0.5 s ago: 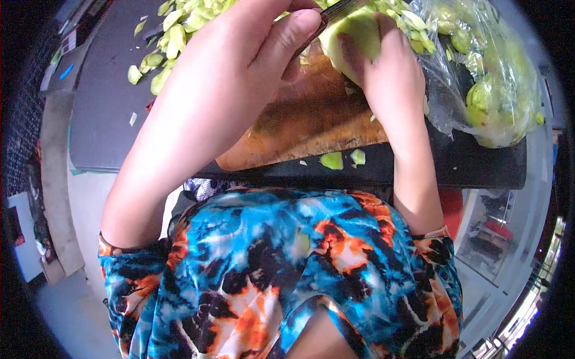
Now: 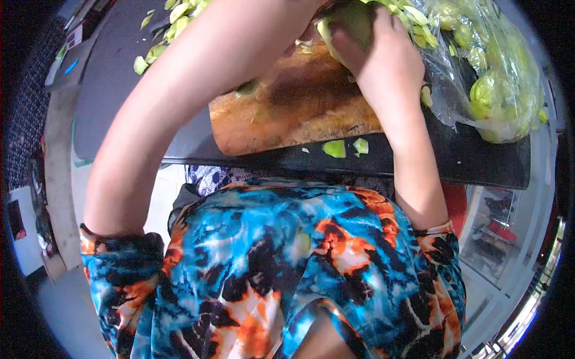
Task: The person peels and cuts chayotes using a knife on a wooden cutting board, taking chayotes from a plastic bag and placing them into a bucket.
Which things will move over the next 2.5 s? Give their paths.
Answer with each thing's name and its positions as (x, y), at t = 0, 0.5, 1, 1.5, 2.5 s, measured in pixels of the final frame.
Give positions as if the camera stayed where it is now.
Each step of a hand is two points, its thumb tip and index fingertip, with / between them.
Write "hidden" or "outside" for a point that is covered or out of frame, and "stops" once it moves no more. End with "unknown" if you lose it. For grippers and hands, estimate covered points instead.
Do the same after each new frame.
patterned cleaver with wooden handle: (299, 34) (286, 51) (267, 6) (247, 9) outside
partly peeled green chayote: (349, 31) (347, 28) (394, 32) (381, 44) (423, 20)
left hand: outside/(319, 9) (322, 3)/outside outside outside outside
right hand: (348, 34)/(386, 16) (326, 34)/(363, 13) (399, 12)/outside (371, 42)/(385, 13) (403, 54)/outside

